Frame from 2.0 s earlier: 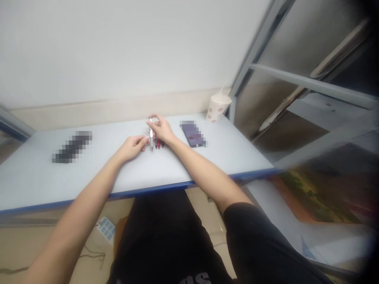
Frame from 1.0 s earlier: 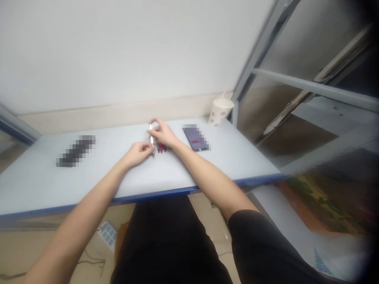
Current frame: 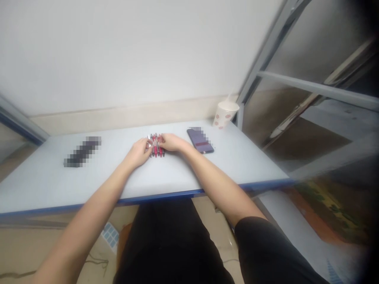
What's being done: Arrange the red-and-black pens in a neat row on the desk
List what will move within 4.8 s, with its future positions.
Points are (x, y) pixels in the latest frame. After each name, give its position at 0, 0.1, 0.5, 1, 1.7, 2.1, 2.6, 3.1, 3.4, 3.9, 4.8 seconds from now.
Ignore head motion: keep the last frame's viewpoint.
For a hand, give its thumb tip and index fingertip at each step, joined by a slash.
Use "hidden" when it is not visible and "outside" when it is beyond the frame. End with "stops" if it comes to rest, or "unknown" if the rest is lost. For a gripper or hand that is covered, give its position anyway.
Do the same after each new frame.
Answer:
white pen: (149, 144) (148, 144) (143, 153) stops
clear pen with black grip: (166, 144) (166, 143) (164, 141) (166, 142) (164, 143) (165, 142) (163, 135) (160, 133) (154, 138) (151, 135) (157, 142)
left hand: (152, 147)/(152, 145) (152, 146)/(151, 143) (162, 156)/(161, 143) (160, 157)/(160, 145) (160, 166)/(160, 147) (158, 163)/(159, 150) (155, 160)/(159, 148) (158, 141)/(157, 132) (147, 138)/(148, 141) (146, 137)/(148, 138) (152, 141)/(150, 149)
right hand: (160, 145)/(161, 148) (159, 145)/(160, 146) (160, 145)/(165, 142) (162, 141)/(167, 143) (163, 143)/(164, 138) (167, 144)/(171, 148) (166, 140)/(165, 138) (163, 131)/(162, 138) (162, 131)/(163, 141) (158, 144)/(162, 151) (159, 142)/(167, 149)

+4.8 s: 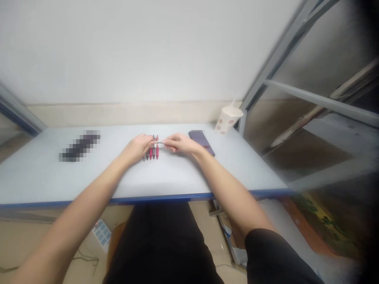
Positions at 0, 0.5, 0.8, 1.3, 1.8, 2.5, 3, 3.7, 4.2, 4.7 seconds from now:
clear pen with black grip: (159, 142) (158, 141) (158, 141) (159, 141) (158, 135) (161, 133) (157, 137) stops
left hand: (154, 141)/(151, 148) (152, 139)/(149, 148) (153, 139)/(149, 149) (152, 138)/(148, 148) (151, 137)/(149, 146) (153, 139)/(151, 143) (154, 139)/(151, 143) (154, 141)/(152, 141) (153, 142)/(154, 142) (153, 142)/(156, 142)
right hand: (161, 141)/(168, 150) (162, 140)/(167, 145) (161, 142)/(164, 143) (163, 143)/(167, 141) (170, 129)/(171, 128) (178, 121)/(178, 124) (165, 134)/(166, 138) (164, 136)/(168, 144) (165, 135)/(172, 146) (163, 139)/(170, 146)

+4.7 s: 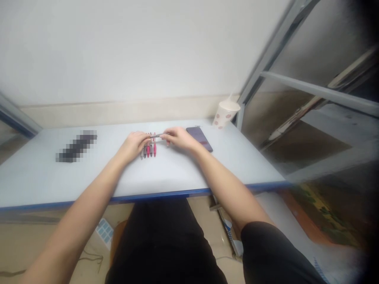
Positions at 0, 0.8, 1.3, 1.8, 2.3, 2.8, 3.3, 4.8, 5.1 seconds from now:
clear pen with black grip: (155, 136) (159, 150) (164, 145) (165, 145) (165, 146) (167, 146) (169, 147) (169, 144) (169, 144)
left hand: (150, 139)/(153, 140) (157, 143)/(161, 142) (155, 142)/(156, 141) (157, 146)/(153, 144) (155, 146)/(152, 149) (153, 145)/(151, 152) (153, 144)/(150, 152) (164, 147)/(160, 148) (162, 146)/(159, 148)
right hand: (160, 136)/(167, 143) (157, 134)/(156, 133) (161, 132)/(160, 128) (164, 131)/(164, 128) (162, 132)/(160, 130) (161, 131)/(159, 131) (158, 137)/(158, 134) (163, 129)/(165, 127) (163, 129)/(166, 130)

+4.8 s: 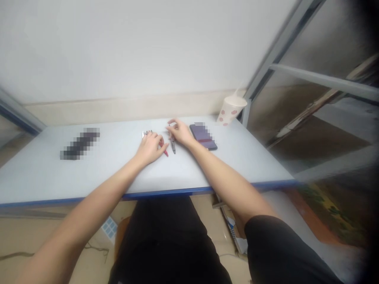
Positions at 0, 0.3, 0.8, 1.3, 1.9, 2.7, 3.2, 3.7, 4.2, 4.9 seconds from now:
clear pen with red grip: (163, 147) (163, 147) (160, 145) (160, 145) (158, 140) (154, 133) (141, 127) (140, 128) (131, 123) (159, 128)
left hand: (168, 144)/(163, 146) (165, 144)/(162, 146) (161, 148)/(164, 145) (161, 149)/(163, 145) (158, 141)/(159, 136) (154, 132)/(149, 124) (144, 129)/(126, 112) (137, 120)/(128, 116) (123, 114)/(115, 119) (152, 133)/(151, 131)
right hand: (166, 126)/(168, 124) (167, 126)/(169, 127) (168, 127)/(171, 124) (168, 128)/(171, 128) (167, 126)/(170, 125) (169, 133)/(169, 128) (166, 134)/(165, 132) (177, 125)/(171, 126) (172, 120)/(168, 125) (167, 118)/(175, 136)

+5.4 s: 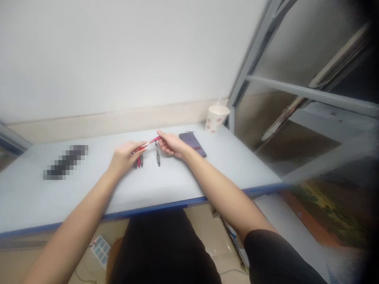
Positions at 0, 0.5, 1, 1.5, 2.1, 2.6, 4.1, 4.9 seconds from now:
clear pen with red grip: (148, 143) (145, 147) (145, 145) (145, 146) (146, 140) (148, 139) (142, 143) (139, 143)
left hand: (145, 150)/(147, 144) (141, 150)/(143, 152) (140, 148)/(142, 148) (141, 147)/(142, 147) (140, 148)/(140, 147) (139, 146)/(140, 147) (140, 145)/(138, 145) (137, 142)/(132, 143)
right hand: (155, 129)/(162, 144) (151, 146)/(156, 153) (153, 147)/(153, 146) (154, 141)/(160, 148) (162, 127)/(163, 127) (164, 126)/(165, 126) (152, 139)/(156, 145) (150, 139)/(155, 149)

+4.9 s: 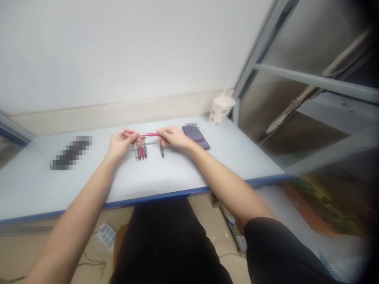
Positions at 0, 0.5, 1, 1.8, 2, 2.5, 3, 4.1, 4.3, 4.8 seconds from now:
clear pen with red grip: (143, 135) (144, 137) (155, 146) (163, 141) (166, 140) (164, 138) (164, 135) (167, 140) (163, 140) (160, 142)
clear pen with black grip: (145, 148) (145, 148) (145, 148) (144, 147) (146, 146) (147, 145) (142, 139) (147, 141) stops
left hand: (141, 133)/(136, 135) (142, 136)/(138, 137) (150, 143)/(146, 138) (151, 148)/(143, 148) (150, 147)/(143, 149) (148, 149)/(143, 151) (143, 140)/(142, 146) (147, 145)/(146, 150) stops
right hand: (154, 131)/(159, 141) (155, 135)/(163, 145) (148, 144)/(151, 143) (164, 141)/(159, 129) (164, 138)/(161, 125) (162, 135)/(161, 123) (163, 131)/(165, 121) (163, 136)/(162, 126) (160, 134)/(160, 125) (156, 132)/(158, 126)

